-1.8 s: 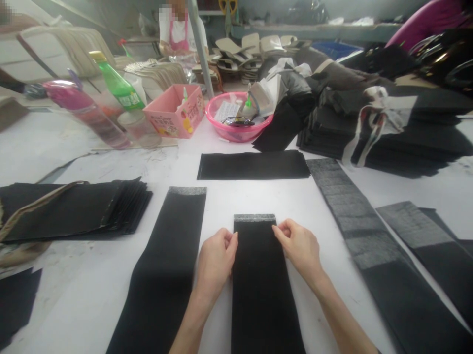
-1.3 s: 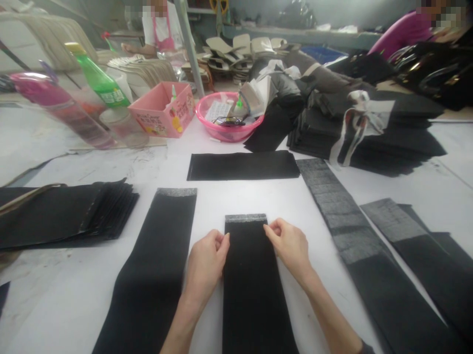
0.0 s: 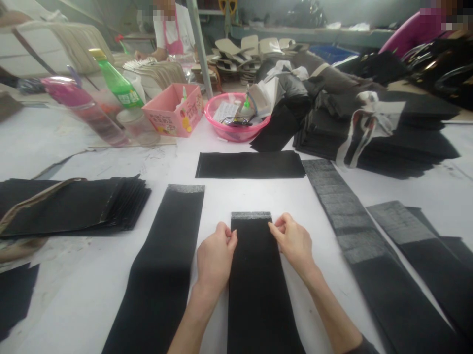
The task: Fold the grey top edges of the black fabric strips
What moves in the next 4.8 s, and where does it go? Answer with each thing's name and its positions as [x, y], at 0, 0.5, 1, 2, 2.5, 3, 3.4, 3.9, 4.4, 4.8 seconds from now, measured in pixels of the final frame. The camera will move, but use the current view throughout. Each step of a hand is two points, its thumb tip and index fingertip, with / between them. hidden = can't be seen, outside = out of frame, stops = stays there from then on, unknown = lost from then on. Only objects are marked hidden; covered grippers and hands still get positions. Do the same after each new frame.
black fabric strip with grey edge: [259, 288] [259, 292] [259, 303] [259, 307] [258, 305] stops
left hand: [233, 233]/[229, 239] [238, 235]/[246, 222] [241, 227]/[244, 225] [241, 221]/[247, 217] [243, 223]/[249, 214] [246, 225]/[249, 218] [247, 226]/[253, 217] [248, 227]/[254, 217] [247, 227]/[256, 218] [248, 227]/[259, 217]
right hand: [272, 224]/[278, 229] [272, 224]/[269, 218] [278, 218]/[278, 219] [258, 217]/[258, 217] [258, 219]/[254, 219] [260, 222]/[253, 218] [262, 223]/[254, 218] [263, 225]/[256, 218] [271, 221]/[262, 215] [271, 225]/[261, 218]

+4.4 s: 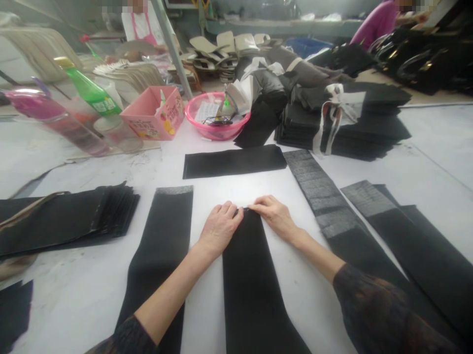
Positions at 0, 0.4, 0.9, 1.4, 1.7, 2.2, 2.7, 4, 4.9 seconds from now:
left hand: [236, 219]/[243, 210] [236, 219]/[246, 209] [236, 219]/[246, 209] [232, 217]/[239, 209] [227, 214]/[232, 212] [220, 217]/[227, 214] [219, 218]/[227, 212] [225, 220]/[234, 211] [217, 221]/[225, 217]
right hand: [257, 211]/[249, 206] [257, 215]/[248, 209] [263, 212]/[253, 208] [250, 216]/[245, 212] [244, 215]/[238, 208] [241, 215]/[231, 211] [239, 215]/[229, 210] [240, 215]/[235, 211] [250, 213]/[252, 207]

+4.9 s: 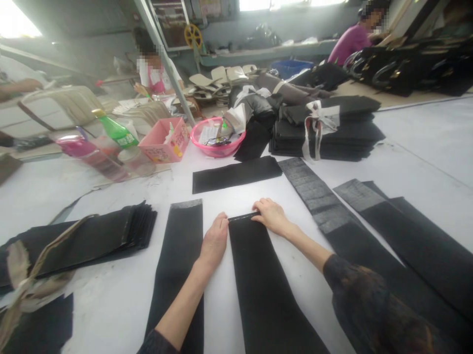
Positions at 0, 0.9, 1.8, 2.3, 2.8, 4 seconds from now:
black fabric strip with grey edge: [263, 287] outside outside outside outside outside
left hand: [226, 227]/[232, 222] [242, 261]/[246, 263] [213, 306]/[207, 264] [247, 322]/[241, 331] [224, 317]/[227, 321] [247, 298]/[238, 294]
right hand: [254, 217]/[255, 212] [253, 253]/[251, 255] [276, 271]/[267, 275] [281, 291]/[274, 297] [306, 263]/[289, 251] [233, 296]/[243, 292]

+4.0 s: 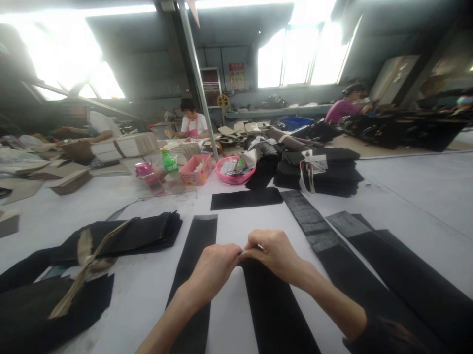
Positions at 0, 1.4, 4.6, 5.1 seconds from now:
black fabric strip with grey edge: [275, 310] [244, 191] [246, 199] [246, 199]
black fabric strip with grey edge: [381, 256] [381, 256] [381, 256] [419, 286]
left hand: [248, 259]/[243, 262] [214, 189]/[212, 196] unknown
right hand: [241, 252]/[246, 253] [272, 184]/[273, 183] [375, 264]/[380, 261] [366, 254]/[371, 256]

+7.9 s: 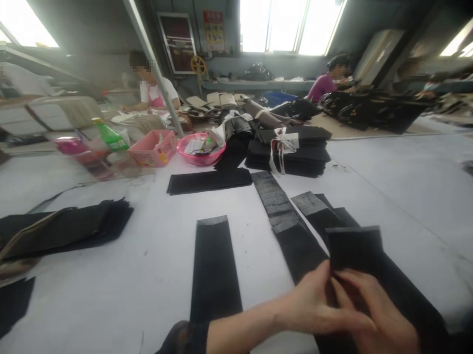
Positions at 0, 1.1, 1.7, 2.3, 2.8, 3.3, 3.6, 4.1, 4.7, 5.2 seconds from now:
black fabric strip with grey edge: [358, 264] [202, 312] [200, 296] [209, 279] [210, 263] [211, 258] stops
left hand: [364, 313]/[353, 269] [191, 239]/[196, 231] [197, 247]/[200, 233] [204, 246]/[207, 234] [199, 233]/[197, 243] stops
right hand: [341, 294]/[340, 274] [218, 348]/[212, 332] [205, 323]/[200, 310] [222, 227]/[228, 237] [225, 221]/[228, 227] stops

